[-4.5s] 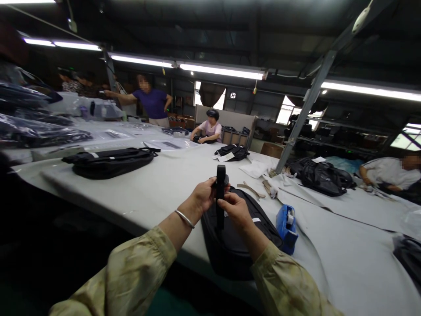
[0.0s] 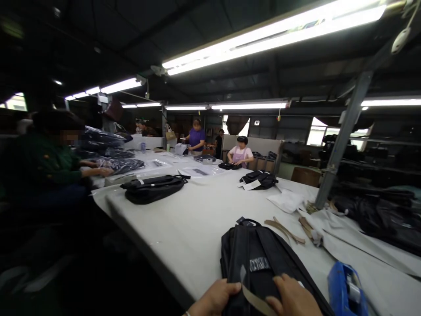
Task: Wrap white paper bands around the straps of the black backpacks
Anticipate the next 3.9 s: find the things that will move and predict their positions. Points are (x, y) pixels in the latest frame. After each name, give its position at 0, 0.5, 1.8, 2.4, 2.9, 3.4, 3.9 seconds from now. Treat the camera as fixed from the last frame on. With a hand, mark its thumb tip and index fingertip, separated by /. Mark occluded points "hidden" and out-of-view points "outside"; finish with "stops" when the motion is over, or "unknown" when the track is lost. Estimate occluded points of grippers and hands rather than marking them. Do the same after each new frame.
black backpack: (266, 276) (274, 293) (269, 300) (268, 303) (265, 306) (261, 302) (265, 293)
white paper band: (257, 300) (247, 308) (251, 280) (224, 255) (232, 256) stops
left hand: (243, 287)/(246, 286) (242, 288)/(244, 290) (240, 274)/(242, 269) (241, 278)/(242, 274) (243, 262)/(243, 273) (239, 263)/(239, 267) (236, 263)/(240, 268)
right hand: (272, 297)/(271, 290) (256, 298)/(254, 308) (254, 281)/(256, 282) (252, 270)/(252, 270) (234, 242)/(235, 252) (226, 261)/(219, 256) (236, 269)/(232, 264)

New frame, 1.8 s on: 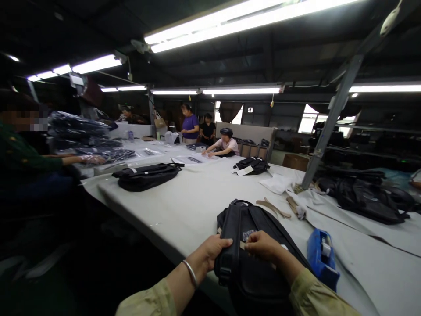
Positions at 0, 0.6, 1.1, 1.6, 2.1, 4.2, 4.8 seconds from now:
black backpack: (257, 259) (256, 261) (253, 263) (250, 260) (254, 253) (254, 250) (255, 256)
white paper band: (242, 246) (219, 228) (226, 228) (226, 230) (226, 231) (232, 235) (234, 237)
left hand: (232, 242)/(234, 238) (234, 244)/(235, 242) (235, 232)/(236, 241) (232, 233)/(232, 236) (230, 233)/(233, 237) (231, 237)/(233, 241) (234, 237)/(236, 246)
right hand: (245, 246)/(247, 247) (243, 238)/(243, 238) (227, 217)/(228, 225) (220, 232)/(214, 229) (230, 238)/(226, 235) (335, 284)/(332, 283) (239, 235)/(243, 242)

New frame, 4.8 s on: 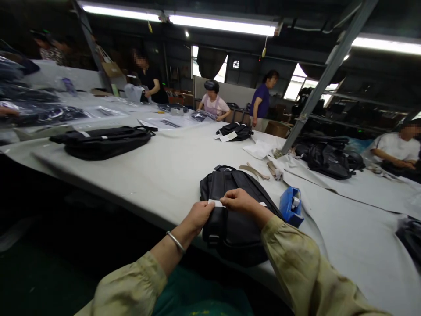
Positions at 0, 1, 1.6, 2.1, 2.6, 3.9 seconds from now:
black backpack: (237, 218) (235, 218) (240, 213) (241, 212) (239, 211) (229, 199)
white paper band: (216, 203) (220, 203) (221, 200) (219, 199) (233, 196) (217, 178)
left hand: (216, 203)/(218, 210) (219, 200)/(219, 209) (217, 198)/(218, 205) (218, 198)/(221, 204) (232, 224)/(230, 208) (206, 219)/(207, 201)
right hand: (221, 201)/(225, 207) (225, 205)/(228, 207) (230, 195)/(234, 204) (221, 195)/(226, 205) (272, 214)/(277, 213) (244, 216)/(242, 208)

